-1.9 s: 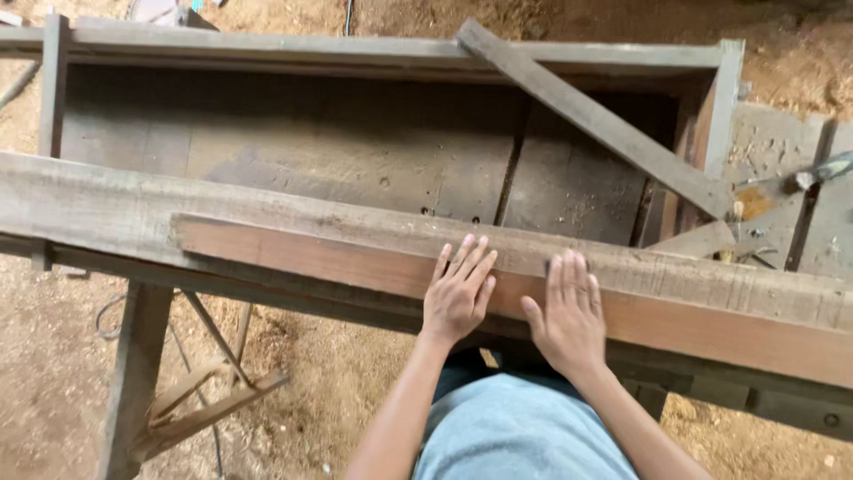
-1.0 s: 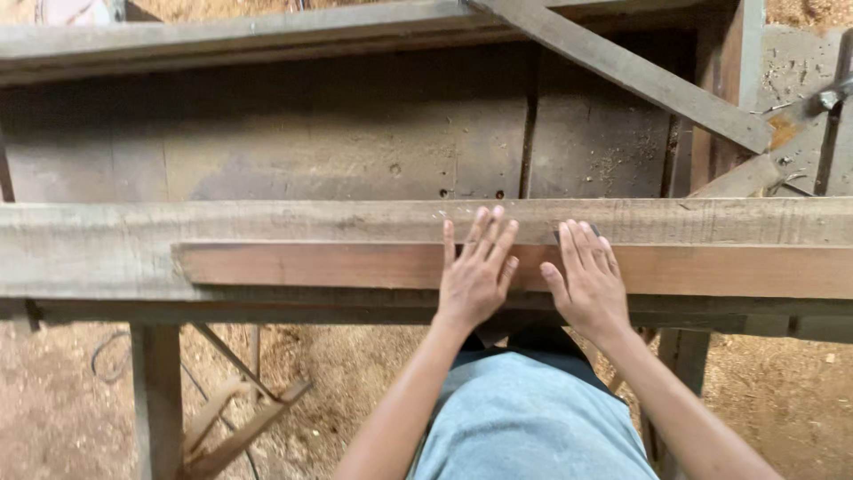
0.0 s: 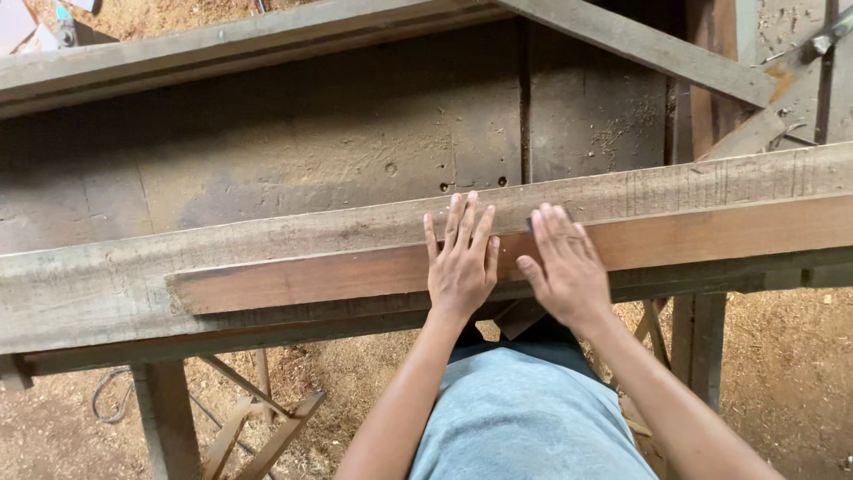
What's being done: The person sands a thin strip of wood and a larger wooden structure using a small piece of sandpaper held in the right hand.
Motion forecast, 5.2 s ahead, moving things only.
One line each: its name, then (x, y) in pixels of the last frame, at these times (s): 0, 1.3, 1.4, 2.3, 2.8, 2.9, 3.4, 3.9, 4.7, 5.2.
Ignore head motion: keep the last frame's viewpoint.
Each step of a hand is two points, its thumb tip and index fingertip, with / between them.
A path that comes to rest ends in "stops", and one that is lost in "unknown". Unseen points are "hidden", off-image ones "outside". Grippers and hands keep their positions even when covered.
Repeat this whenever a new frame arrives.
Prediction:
small dark piece of sandpaper: (552, 232) (576, 223) (591, 221) (577, 213) (587, 217) (589, 217) (581, 220) (591, 216) (583, 221) (573, 220)
left hand: (497, 237)/(492, 201) (518, 238)/(518, 203) (520, 238)/(519, 203) (495, 234)/(490, 204) (508, 230)/(506, 199) (511, 232)/(509, 201) (514, 235)/(509, 204) (513, 235)/(510, 200) stops
right hand: (533, 252)/(554, 205) (542, 235)/(573, 191) (548, 238)/(576, 194) (561, 234)/(561, 207) (565, 241)/(575, 215) (571, 242)/(577, 217) (574, 236)/(574, 223) (545, 241)/(582, 201) (560, 224)/(554, 207) (573, 234)/(568, 209)

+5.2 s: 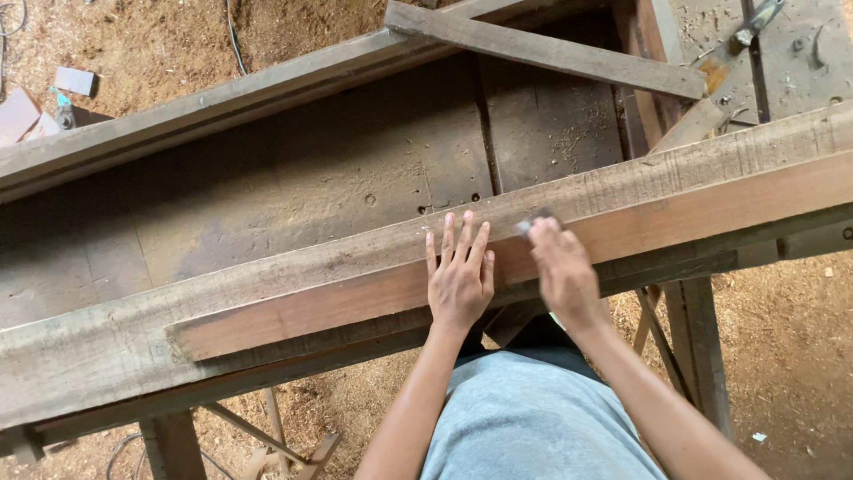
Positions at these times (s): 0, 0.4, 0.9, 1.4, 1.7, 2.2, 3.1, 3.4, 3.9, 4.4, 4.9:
small dark piece of sandpaper: (541, 233) (554, 245) (592, 230) (577, 232) (579, 231) (590, 243) (532, 261) (523, 267) (534, 260) (514, 242) (514, 235)
left hand: (489, 251)/(487, 220) (490, 251)/(488, 221) (491, 249)/(489, 218) (488, 248)/(485, 217) (477, 251)/(476, 221) (473, 246)/(468, 217) (467, 260)/(459, 238) (470, 261)/(462, 238) (465, 265)/(459, 241) (462, 260)/(460, 241) (459, 258)/(460, 242)
right hand: (543, 246)/(535, 223) (554, 260)/(555, 237) (566, 242)/(572, 242) (571, 243)/(571, 239) (558, 243)/(556, 243) (581, 257)/(590, 256) (526, 277)/(530, 278) (515, 281)/(521, 282) (511, 281)/(514, 276) (512, 257)/(513, 247) (509, 242)/(510, 238)

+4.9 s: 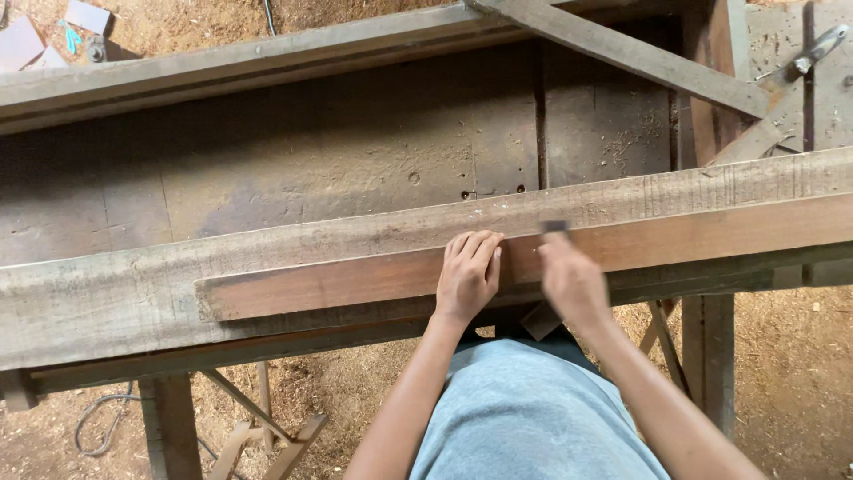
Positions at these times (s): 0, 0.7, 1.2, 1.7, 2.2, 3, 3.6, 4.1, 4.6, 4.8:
small dark piece of sandpaper: (554, 233) (546, 236) (538, 233) (498, 247) (522, 242) (495, 249) (533, 239) (479, 252) (532, 253) (484, 275)
left hand: (498, 250)/(500, 234) (497, 250)/(500, 234) (487, 257)/(486, 241) (459, 257)/(461, 245) (455, 290)/(438, 249) (445, 277)/(438, 249) (443, 273)/(438, 248) (442, 261)/(440, 232) stops
right hand: (550, 240)/(549, 236) (540, 247)/(537, 248) (541, 246)/(527, 230) (511, 261)/(495, 240) (511, 255)/(501, 232) (485, 264)/(487, 240) (508, 245)/(502, 231) (493, 264)/(480, 242) (516, 265)/(505, 244) (501, 286)/(489, 264)

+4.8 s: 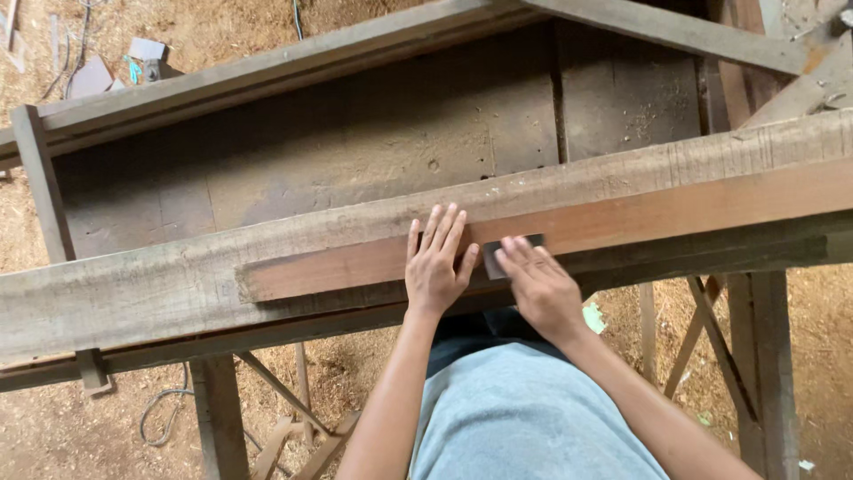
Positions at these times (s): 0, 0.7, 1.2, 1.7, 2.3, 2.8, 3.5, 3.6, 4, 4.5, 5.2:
small dark piece of sandpaper: (513, 257) (537, 256) (602, 241) (585, 249) (537, 250) (523, 250) (480, 256) (505, 255) (495, 257) (485, 269) (476, 281)
left hand: (475, 244)/(463, 210) (499, 253)/(492, 216) (499, 256)/(494, 219) (499, 254)/(494, 219) (491, 250)/(492, 219) (462, 261)/(457, 229) (415, 262)/(412, 230) (415, 265)/(415, 233) (412, 267)/(415, 234) (430, 270)/(433, 235) (428, 273)/(434, 239)
right hand: (531, 267)/(517, 246) (550, 266)/(541, 243) (587, 254)/(581, 230) (569, 280)/(566, 238) (531, 277)/(528, 244) (505, 277)/(501, 246) (475, 284)/(466, 254) (482, 279)/(477, 252) (465, 284)/(460, 252) (473, 287)/(470, 252) (438, 313)/(458, 260)

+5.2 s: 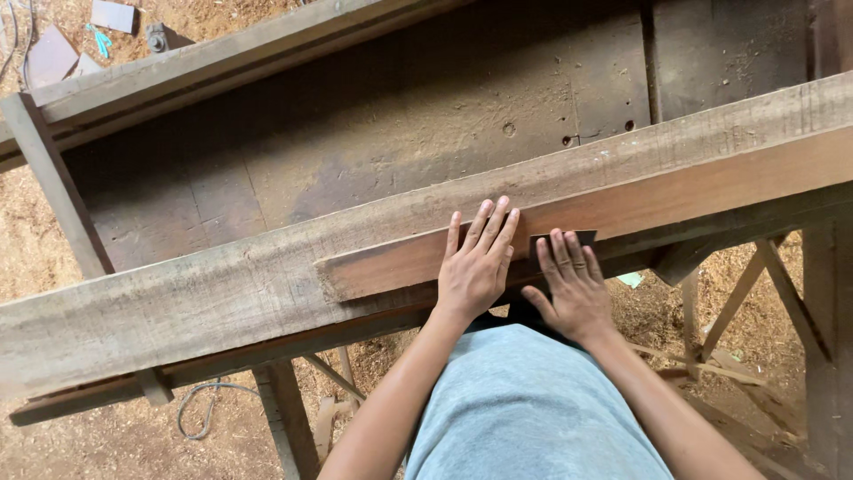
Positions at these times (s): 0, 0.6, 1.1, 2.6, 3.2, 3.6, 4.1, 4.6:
small dark piece of sandpaper: (562, 251) (548, 256) (579, 246) (467, 230) (422, 256) (433, 247) (405, 251) (397, 276)
left hand: (510, 247)/(516, 209) (508, 248)/(512, 208) (500, 248)/(508, 207) (427, 254)/(417, 225) (394, 274)/(389, 239) (387, 286)/(377, 241) (352, 288)/(357, 235) (338, 289)/(354, 239)
right hand: (521, 288)/(540, 230) (520, 290)/(535, 234) (524, 277)/(563, 223) (454, 277)/(445, 225) (410, 291)/(410, 244) (401, 279)/(411, 233) (387, 283)/(399, 237) (375, 320)/(384, 265)

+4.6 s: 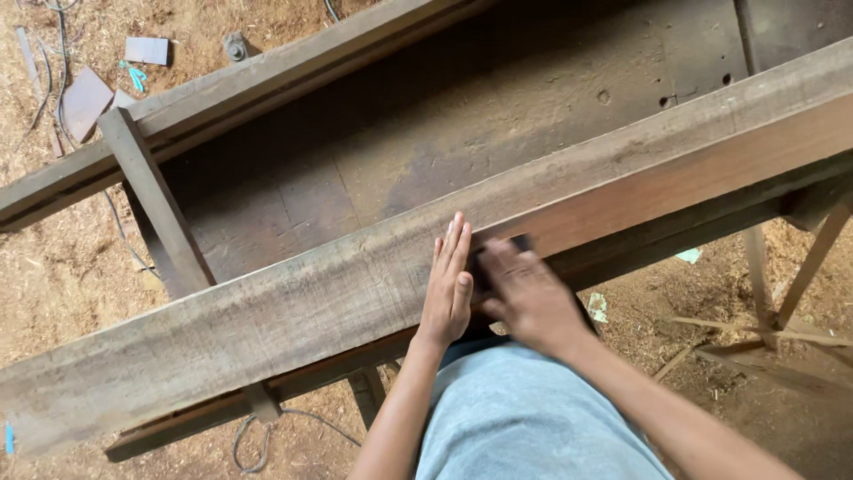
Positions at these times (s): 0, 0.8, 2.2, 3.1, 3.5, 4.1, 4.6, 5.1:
small dark piece of sandpaper: (504, 259) (595, 242) (650, 199) (664, 184) (660, 176) (660, 163) (662, 179) (742, 147)
left hand: (467, 270)/(465, 222) (502, 266)/(487, 224) (574, 240)/(554, 199) (606, 219)/(589, 176) (628, 178)/(606, 145) (622, 169)/(608, 142) (626, 179)/(613, 156) (632, 187)/(619, 155)
right hand: (486, 306)/(489, 249) (545, 276)/(575, 229) (603, 240)/(630, 191) (627, 223)/(650, 166) (638, 220)/(641, 172) (647, 207)/(629, 162) (648, 211)/(635, 163) (696, 176)/(722, 119)

